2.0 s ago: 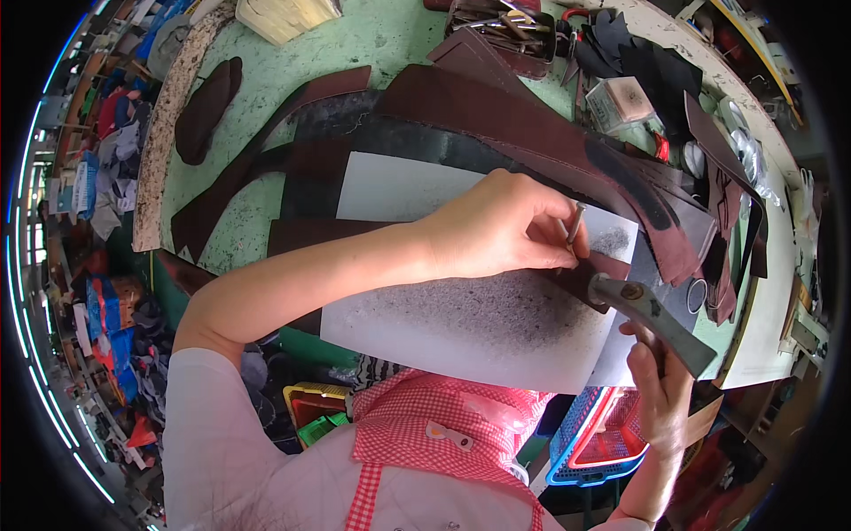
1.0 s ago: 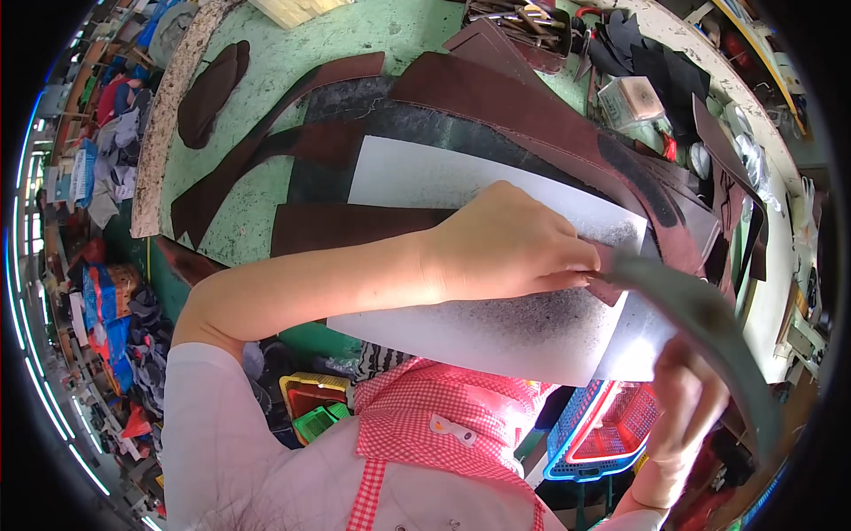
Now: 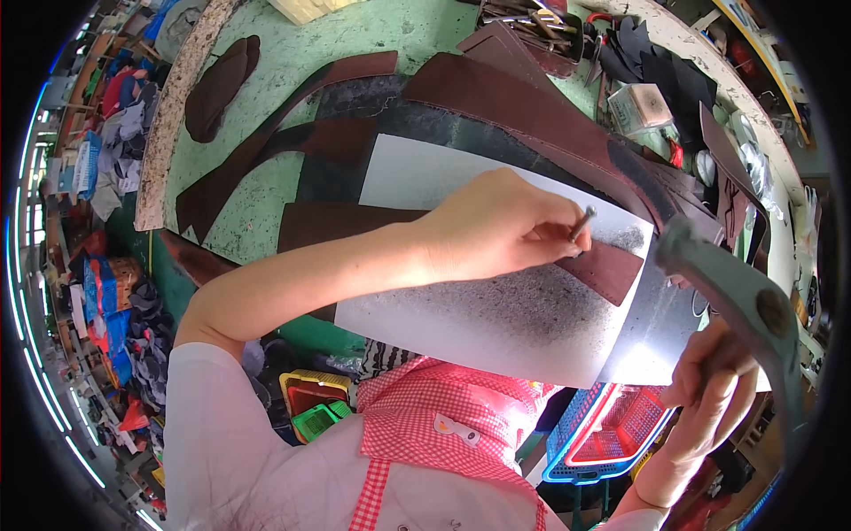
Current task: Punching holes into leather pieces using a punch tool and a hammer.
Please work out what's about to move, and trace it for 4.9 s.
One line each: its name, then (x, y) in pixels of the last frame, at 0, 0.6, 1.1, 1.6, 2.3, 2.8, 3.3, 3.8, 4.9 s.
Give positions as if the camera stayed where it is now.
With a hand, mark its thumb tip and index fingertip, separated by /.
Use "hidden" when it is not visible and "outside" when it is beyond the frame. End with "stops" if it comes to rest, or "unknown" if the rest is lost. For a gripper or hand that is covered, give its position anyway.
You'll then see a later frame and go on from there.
metal hammer with wooden handle: (747, 319) (680, 283) (744, 294) (769, 313) (783, 291) (752, 292) (620, 250) (647, 261) (642, 322)
thin metal hole punch: (581, 226) (573, 253) (557, 212) (559, 231) (541, 207) (542, 232) (514, 240) (592, 229) (575, 181)
curved brown leather strip with black patch: (412, 215) (409, 220) (388, 216) (388, 217) (373, 213) (374, 216) (363, 217) (422, 206) (488, 239)
left hand: (573, 255)/(580, 242) (546, 250)/(556, 240) (546, 245)/(552, 233) (535, 250)/(541, 238) (530, 245)/(529, 231) (518, 251)/(518, 238) (500, 255)/(503, 234) (578, 258)/(585, 245) (590, 204)/(591, 200)
right hand: (732, 377)/(700, 342) (677, 331)/(653, 320) (728, 361)/(687, 330) (702, 370)/(670, 346) (718, 347)/(696, 330) (658, 364)/(636, 343) (620, 303)/(612, 304) (639, 287)/(655, 278) (630, 352)/(632, 329)

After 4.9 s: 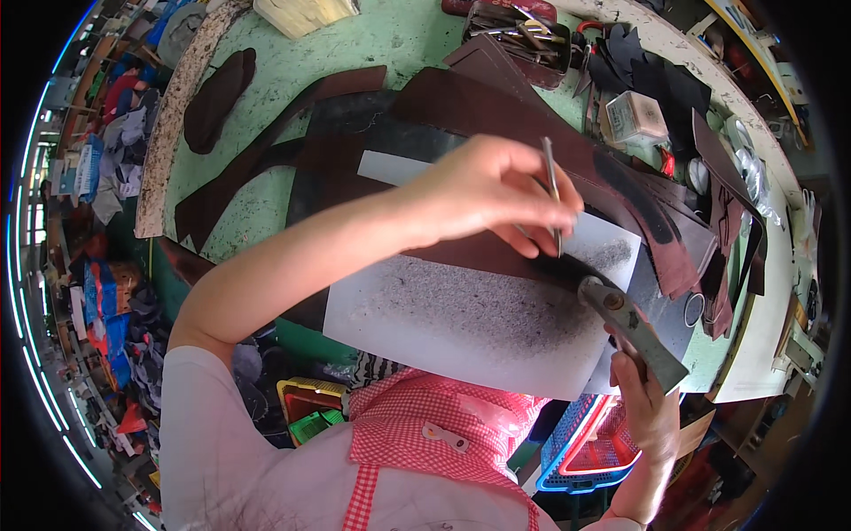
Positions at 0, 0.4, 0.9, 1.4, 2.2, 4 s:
metal hammer with wooden handle: (629, 332) (677, 326) (704, 342) (729, 370) (772, 356) (770, 330)
thin metal hole punch: (553, 192) (571, 235) (589, 286) (587, 285) (569, 254) (540, 241)
curved brown leather strip with black patch: (472, 251) (441, 222) (447, 227) (444, 222) (425, 213) (401, 202)
left hand: (567, 215)/(571, 210) (560, 267)/(566, 261) (568, 286)/(567, 273) (560, 278)/(563, 268) (545, 280)/(555, 265) (520, 270)/(522, 258)
right hand: (616, 361)/(619, 338) (667, 358)/(666, 344) (671, 383)/(672, 367) (689, 415)/(668, 388) (726, 422)/(691, 386) (668, 447)/(646, 426)

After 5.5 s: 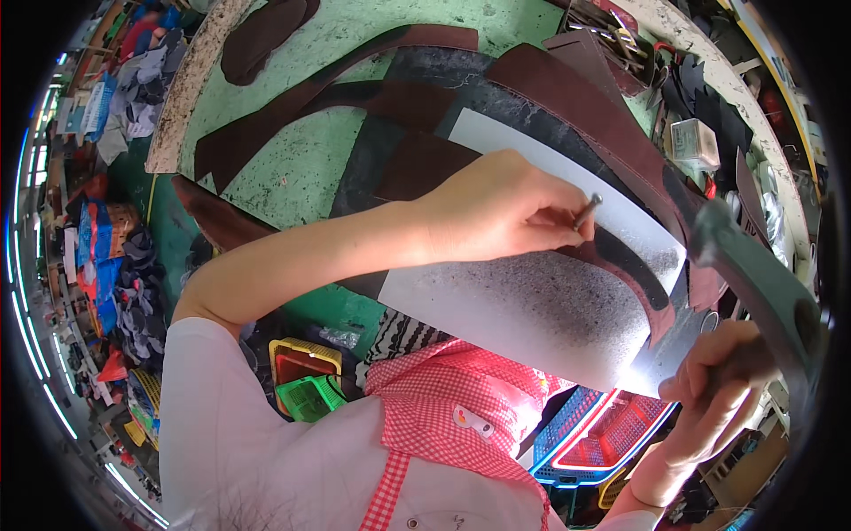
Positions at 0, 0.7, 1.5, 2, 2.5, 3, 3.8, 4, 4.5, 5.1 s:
metal hammer with wooden handle: (771, 299) (731, 278) (701, 261) (774, 272) (742, 297) (646, 248) (714, 194) (705, 212) (733, 205) (697, 214)
thin metal hole punch: (585, 214) (558, 196) (544, 188) (545, 188) (552, 232) (533, 234) (552, 208) (423, 143) (532, 53) (483, 137)
curved brown leather strip with black patch: (459, 159) (437, 153) (428, 149) (431, 146) (472, 154) (475, 163) (554, 227) (485, 145) (337, 70) (337, 70)
curved brown leather strip with black patch: (633, 143) (633, 143) (633, 143) (633, 143) (633, 143) (633, 143) (633, 143) (633, 143) (620, 124) (525, 201)
left hand: (571, 242)/(575, 232) (542, 228)/(545, 221) (528, 220)/(532, 211) (533, 220)/(537, 211) (527, 236)/(532, 225) (515, 237)/(522, 220) (525, 226)/(528, 215) (425, 156)/(431, 146) (534, 102)/(529, 96) (480, 171)/(483, 169)
right hand: (733, 346)/(702, 351) (716, 357)/(677, 334) (682, 324)/(653, 311) (716, 339)/(692, 335) (651, 393)/(658, 365) (644, 309)/(629, 308) (699, 218)/(710, 208) (695, 239)/(713, 224) (738, 225)/(745, 216) (648, 268)/(666, 214)

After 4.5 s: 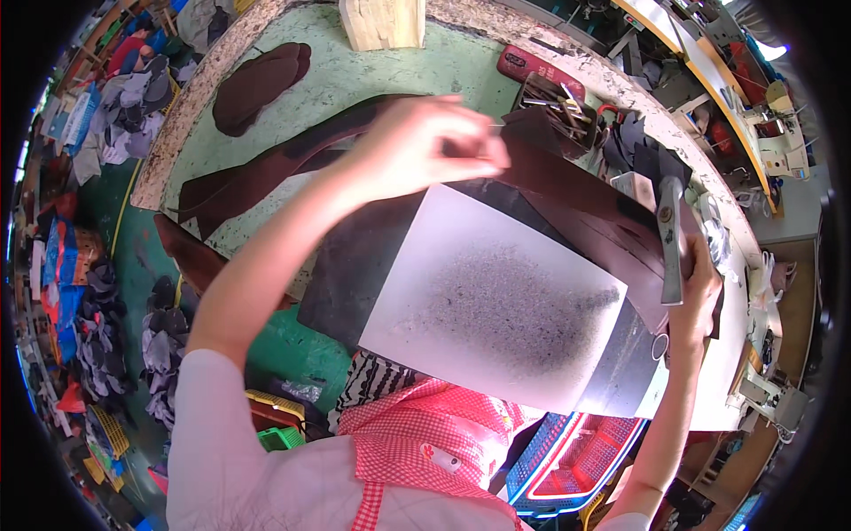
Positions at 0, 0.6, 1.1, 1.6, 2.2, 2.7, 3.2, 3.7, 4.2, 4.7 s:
metal hammer with wooden handle: (673, 239) (635, 253) (624, 368) (632, 395) (650, 387) (702, 408) (724, 397) (699, 381) (703, 372) (727, 390)
thin metal hole punch: (489, 129) (446, 206) (655, 146) (630, 204) (610, 311) (612, 350) (613, 326) (605, 314) stops
curved brown leather strip with black patch: (565, 183) (484, 259) (480, 268) (480, 268) (459, 256) (465, 259) (465, 258) stops
left hand: (488, 173)/(485, 167) (443, 235)/(445, 233) (658, 156)/(658, 153) (640, 215)/(634, 216) (601, 334)/(603, 329) (597, 348)/(600, 342) (598, 339)/(597, 334) (593, 331)/(593, 326) stops
right hand: (678, 255)/(684, 246) (593, 305)/(607, 258) (606, 389)/(615, 375) (618, 411)/(617, 407) (632, 412)/(640, 387) (666, 427)/(652, 409) (685, 424)/(660, 415) (700, 412)/(672, 394) (698, 403)/(667, 393) (674, 445)/(657, 443)

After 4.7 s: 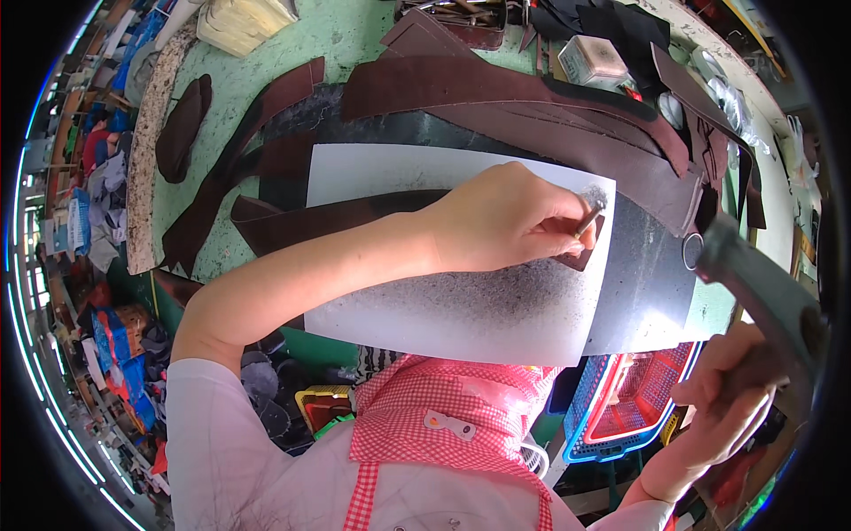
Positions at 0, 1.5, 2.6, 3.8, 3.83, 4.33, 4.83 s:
metal hammer with wooden handle: (782, 319) (627, 272) (633, 263) (717, 243) (732, 245) (767, 247) (666, 237)
thin metal hole punch: (588, 222) (575, 156) (538, 193) (537, 195) (536, 199) (519, 183) (513, 189)
curved brown leather strip with black patch: (406, 202) (449, 227) (375, 216) (372, 220) (372, 220) (362, 224) (363, 230)
left hand: (570, 249)/(576, 237) (575, 171)/(575, 167) (534, 226)/(541, 219) (525, 229)/(527, 215) (525, 232)/(529, 217) (522, 218)/(528, 207) (507, 226)/(510, 209)
right hand: (713, 405)/(692, 398) (625, 305)/(620, 290) (635, 307)/(630, 277) (707, 316)/(677, 292) (712, 324)/(680, 299) (700, 364)/(690, 354) (662, 300)/(645, 284)

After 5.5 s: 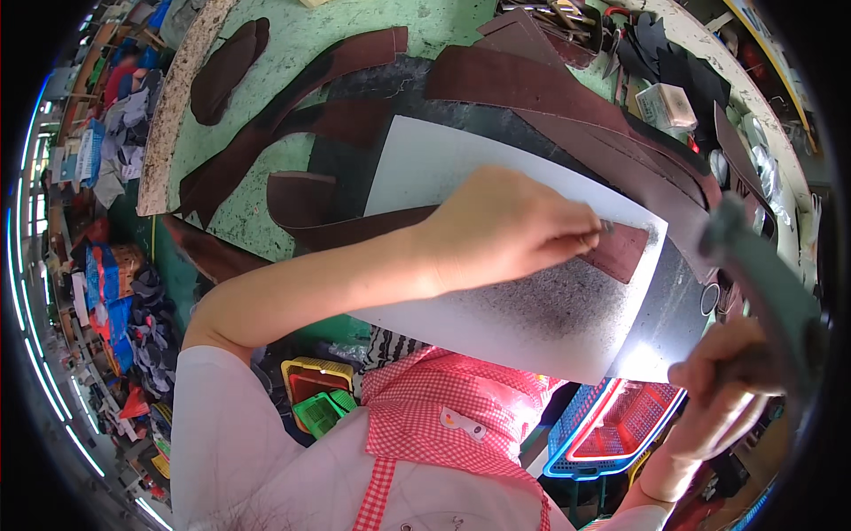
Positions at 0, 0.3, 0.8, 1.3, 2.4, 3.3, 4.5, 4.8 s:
metal hammer with wooden handle: (778, 305) (778, 285) (743, 274) (677, 247) (781, 233) (643, 220) (698, 332) (651, 324)
thin metal hole punch: (598, 230) (581, 204) (577, 223) (557, 204) (533, 183) (523, 194) (679, 86) (595, 160)
curved brown leather strip with black patch: (414, 216) (403, 213) (395, 218) (382, 222) (343, 228) (369, 227) (492, 225) (485, 226)
left hand: (564, 247)/(577, 235) (562, 237)/(574, 223) (552, 238)/(552, 226) (530, 228)/(536, 213) (520, 218)/(526, 207) (512, 225)/(519, 208) (683, 100)/(678, 98) (612, 180)/(608, 174)
right hand: (702, 380)/(693, 361) (699, 407)/(696, 388) (702, 342)/(686, 340) (689, 315)/(661, 304) (763, 321)/(724, 326) (646, 285)/(643, 253) (674, 358)/(671, 341) (635, 360)/(644, 343)

